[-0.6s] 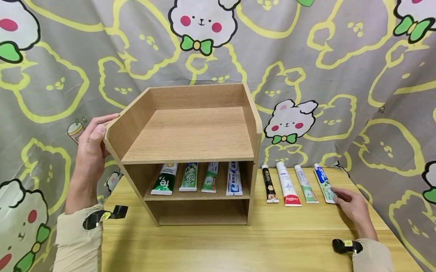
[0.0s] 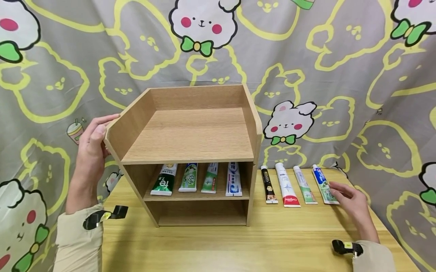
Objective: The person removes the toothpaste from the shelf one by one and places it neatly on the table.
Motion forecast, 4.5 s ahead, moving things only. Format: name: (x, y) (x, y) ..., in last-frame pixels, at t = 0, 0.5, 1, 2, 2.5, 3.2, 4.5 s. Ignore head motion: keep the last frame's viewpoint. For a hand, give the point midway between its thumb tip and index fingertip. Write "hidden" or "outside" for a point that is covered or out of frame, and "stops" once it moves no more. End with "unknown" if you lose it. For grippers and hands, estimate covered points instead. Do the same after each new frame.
right hand: (333, 188) (334, 177) (327, 174) (298, 180) (268, 194) (234, 202) (227, 188)

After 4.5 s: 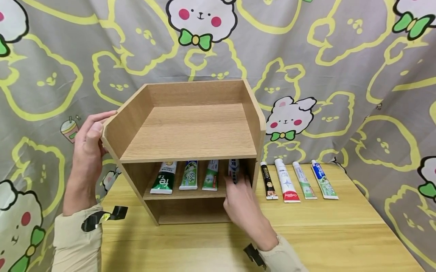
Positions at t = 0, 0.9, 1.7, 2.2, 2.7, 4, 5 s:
white and blue toothpaste tube: (234, 173) (230, 181) (231, 186) (232, 190) (231, 194) (245, 203) (265, 201)
right hand: (228, 186) (224, 192) (230, 199) (230, 204) (229, 210) (246, 224) (266, 223)

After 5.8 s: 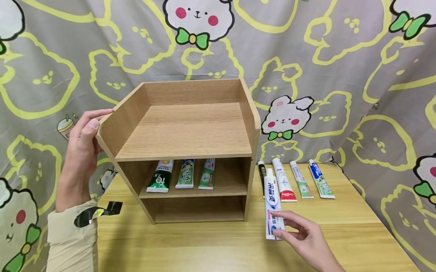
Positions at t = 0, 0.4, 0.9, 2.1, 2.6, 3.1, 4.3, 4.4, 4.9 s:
white and blue toothpaste tube: (273, 205) (276, 209) (275, 216) (277, 223) (276, 224) (277, 224) stops
right hand: (275, 224) (278, 225) (280, 230) (283, 236) (281, 237) (281, 240) (274, 232) (271, 231) (254, 222)

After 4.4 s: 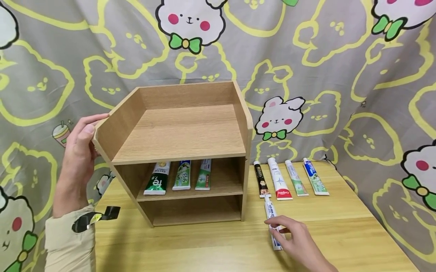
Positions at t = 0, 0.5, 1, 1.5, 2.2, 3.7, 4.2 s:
right hand: (268, 228) (250, 219) (229, 207) (215, 195) (202, 182) (203, 181) (208, 187)

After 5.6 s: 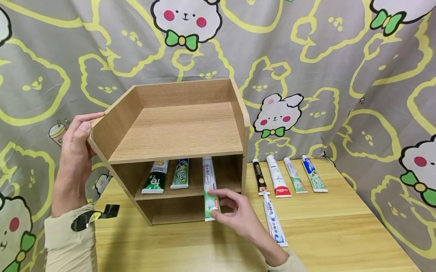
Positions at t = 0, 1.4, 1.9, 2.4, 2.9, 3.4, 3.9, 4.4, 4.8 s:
white and green toothpaste tube: (211, 188) (224, 198) (231, 197) (240, 193) (249, 192) (261, 193) (271, 194) (282, 196) (288, 201)
right hand: (210, 206) (225, 220) (233, 219) (242, 216) (252, 215) (264, 215) (276, 215) (288, 215) (294, 218)

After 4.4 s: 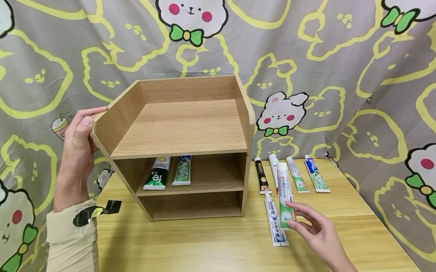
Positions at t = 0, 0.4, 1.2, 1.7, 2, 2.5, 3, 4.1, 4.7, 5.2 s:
white and green toothpaste tube: (285, 196) (291, 201) (295, 211) (296, 219) (296, 222) (297, 225) stops
right hand: (290, 215) (296, 218) (302, 227) (302, 233) (303, 236) (303, 238) (303, 238) (305, 239) (303, 231) (291, 220)

